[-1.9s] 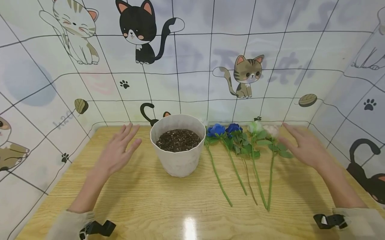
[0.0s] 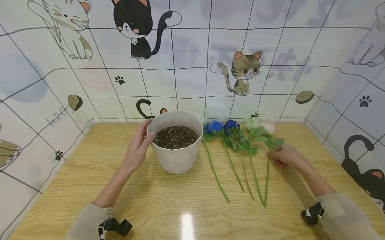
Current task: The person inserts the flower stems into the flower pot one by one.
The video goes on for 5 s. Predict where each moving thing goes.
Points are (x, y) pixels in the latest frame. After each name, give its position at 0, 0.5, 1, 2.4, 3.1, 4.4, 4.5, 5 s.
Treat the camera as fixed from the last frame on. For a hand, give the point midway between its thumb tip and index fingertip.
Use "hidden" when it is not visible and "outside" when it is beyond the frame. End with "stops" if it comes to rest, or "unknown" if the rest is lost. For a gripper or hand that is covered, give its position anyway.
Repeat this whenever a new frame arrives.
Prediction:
pink rose: (269, 153) (272, 152) (280, 146) (276, 116) (266, 87) (203, 63) (198, 64) (180, 71)
right hand: (273, 159) (274, 156) (281, 148) (274, 117) (262, 89) (199, 68) (194, 69) (178, 78)

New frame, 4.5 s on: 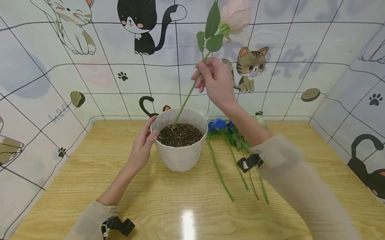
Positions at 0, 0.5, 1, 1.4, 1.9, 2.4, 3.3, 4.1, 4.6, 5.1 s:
pink rose: (205, 59) (186, 67) (177, 72) (172, 73) (163, 78) (162, 80) (159, 83) (148, 85) stops
right hand: (200, 65) (183, 74) (176, 79) (171, 81) (163, 86) (162, 88) (159, 91) (152, 94) (151, 98) (153, 96)

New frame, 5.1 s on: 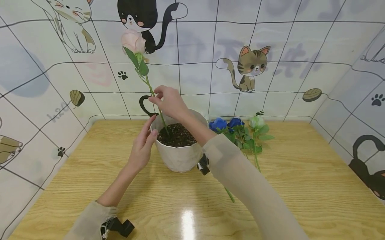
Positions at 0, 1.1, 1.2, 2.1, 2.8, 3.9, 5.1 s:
right hand: (154, 95) (168, 97) (171, 97) (214, 96) (251, 111) (263, 138) (259, 144)

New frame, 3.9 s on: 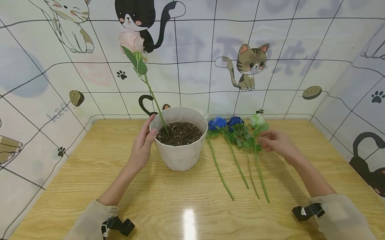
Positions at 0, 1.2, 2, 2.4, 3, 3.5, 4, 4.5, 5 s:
pale green rose: (255, 149) (256, 148) (266, 133) (264, 120) (260, 97) (250, 81) (233, 73) (212, 77) (198, 81)
right hand: (262, 137) (259, 143) (267, 127) (265, 117) (261, 94) (255, 74) (236, 68) (215, 73) (201, 78)

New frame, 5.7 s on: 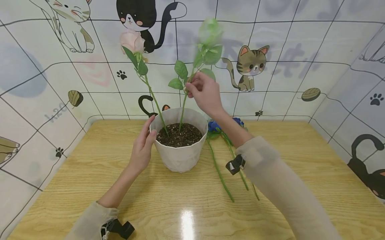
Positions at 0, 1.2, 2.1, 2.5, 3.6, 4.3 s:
pale green rose: (189, 83) (183, 83) (180, 84) stops
right hand: (189, 85) (183, 88) (178, 90) stops

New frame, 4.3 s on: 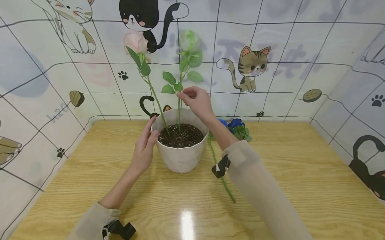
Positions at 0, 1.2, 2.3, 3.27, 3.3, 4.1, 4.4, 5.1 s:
dark blue rose: (242, 135) (242, 135) (242, 135) (242, 135) (242, 135) (242, 135) (242, 135) (254, 148)
right hand: (182, 93) (205, 92) (235, 105) (252, 126) (252, 127) (249, 144) (248, 148) (246, 151)

